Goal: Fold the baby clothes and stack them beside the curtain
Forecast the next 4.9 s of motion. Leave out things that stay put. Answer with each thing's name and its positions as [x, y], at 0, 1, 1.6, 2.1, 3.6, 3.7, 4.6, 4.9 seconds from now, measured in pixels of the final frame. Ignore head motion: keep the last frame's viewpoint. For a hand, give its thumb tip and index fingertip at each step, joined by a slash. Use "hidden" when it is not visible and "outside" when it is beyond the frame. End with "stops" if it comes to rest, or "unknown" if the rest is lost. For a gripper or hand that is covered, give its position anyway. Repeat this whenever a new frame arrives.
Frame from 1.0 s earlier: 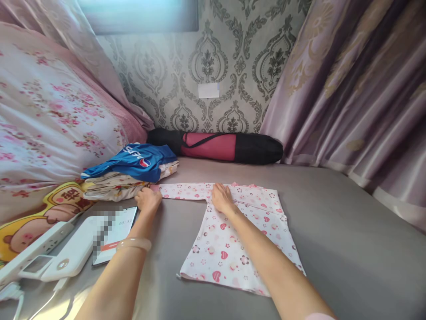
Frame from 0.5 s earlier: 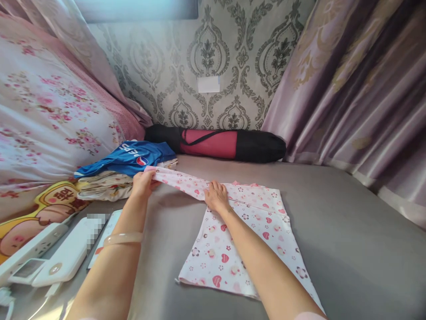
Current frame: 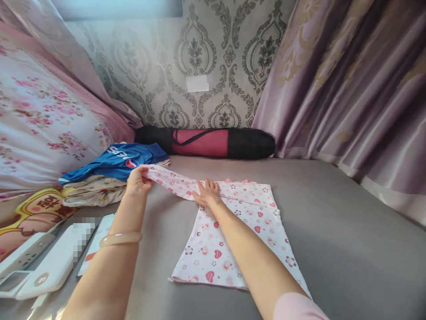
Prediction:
right hand: [194, 190]/[199, 181] [261, 184]/[253, 186] [265, 192]/[267, 185] [254, 193]/[252, 179] [255, 192]/[258, 186] [254, 192]/[255, 185] [255, 239]/[249, 218] [284, 297]/[263, 270]

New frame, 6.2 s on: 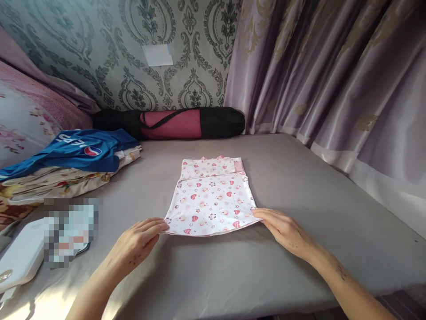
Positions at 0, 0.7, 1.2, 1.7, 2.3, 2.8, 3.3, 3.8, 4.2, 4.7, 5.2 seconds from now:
white and pink patterned baby shirt: [212, 196] [213, 217] [213, 193] [212, 186] stops
left hand: [158, 232]/[169, 228] [143, 262]/[158, 262] [169, 188]/[168, 189] [176, 171]/[177, 167] [179, 169]/[173, 172] [181, 198]/[176, 201] [176, 201]/[170, 205] [205, 182]/[208, 176] [206, 183]/[200, 172] [205, 183]/[193, 171] [198, 181]/[192, 171]
right hand: [265, 221]/[251, 216] [286, 250]/[264, 245] [257, 185]/[254, 187] [244, 170]/[240, 165] [246, 165]/[245, 173] [247, 193]/[252, 198] [250, 197]/[256, 200] [211, 183]/[206, 174] [212, 182]/[215, 170] [234, 175]/[233, 167] [232, 175]/[235, 164]

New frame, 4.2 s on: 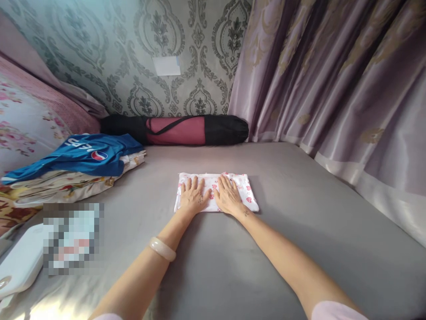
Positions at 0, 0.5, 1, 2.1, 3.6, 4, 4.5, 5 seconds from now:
left hand: [209, 191]/[203, 179] [208, 191]/[196, 178] [201, 189]/[196, 178] [197, 189]/[195, 181] [172, 181]/[175, 172] [206, 184]/[207, 173] [209, 187]/[205, 177] [203, 186]/[195, 177]
right hand: [215, 190]/[218, 178] [237, 184]/[237, 176] [236, 184]/[238, 172] [215, 187]/[216, 177] [181, 184]/[182, 176] [217, 187]/[215, 175] [217, 188]/[216, 177] [229, 184]/[232, 174]

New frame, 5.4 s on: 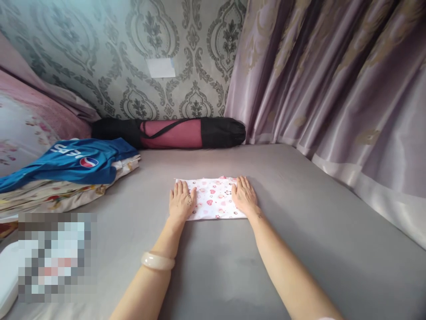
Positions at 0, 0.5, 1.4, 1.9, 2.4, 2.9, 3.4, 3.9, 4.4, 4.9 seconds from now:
white and pink patterned baby shirt: [213, 198] [213, 198] [212, 196] [211, 170] [207, 195] stops
left hand: [193, 189]/[185, 182] [184, 186]/[177, 189] [169, 189]/[172, 183] [171, 176]/[169, 169] [161, 209]/[176, 207] [190, 187]/[196, 181] [208, 191]/[205, 181] [207, 190]/[205, 180] [205, 188]/[203, 181] [209, 192]/[206, 182]
right hand: [234, 185]/[238, 178] [242, 181]/[243, 174] [262, 188]/[255, 182] [252, 175]/[248, 170] [249, 205]/[240, 203] [224, 184]/[217, 180] [212, 194]/[208, 182] [212, 191]/[208, 181] [209, 191]/[204, 182] [214, 192]/[211, 182]

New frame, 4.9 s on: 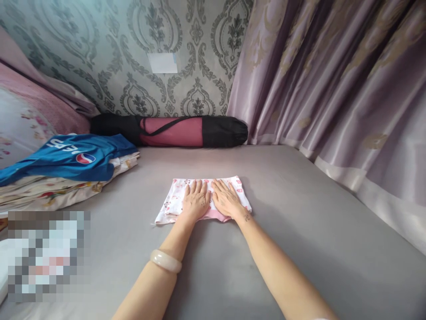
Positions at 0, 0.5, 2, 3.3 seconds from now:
left hand: [209, 193]/[206, 183] [197, 188]/[191, 181] [159, 178]/[161, 177] [171, 195]/[163, 197]
right hand: [214, 194]/[211, 183] [224, 188]/[224, 179] [182, 202]/[181, 187] [247, 194]/[249, 201]

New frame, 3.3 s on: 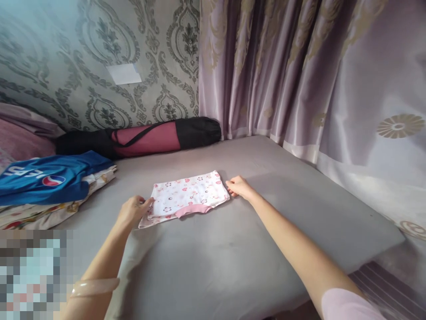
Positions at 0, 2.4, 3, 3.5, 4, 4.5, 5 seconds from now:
white and pink patterned baby shirt: [186, 196] [291, 175] [290, 172] [296, 175] [295, 174] [277, 178] [277, 178]
left hand: [153, 198]/[147, 203] [268, 181]/[266, 180] [279, 193]/[279, 189] [230, 203]/[234, 197] [194, 203]/[198, 195] stops
right hand: [225, 183]/[227, 189] [318, 172]/[316, 167] [293, 168]/[294, 163] [266, 171]/[264, 168] [259, 169]/[257, 170] [253, 174]/[254, 168] [251, 172]/[250, 167]

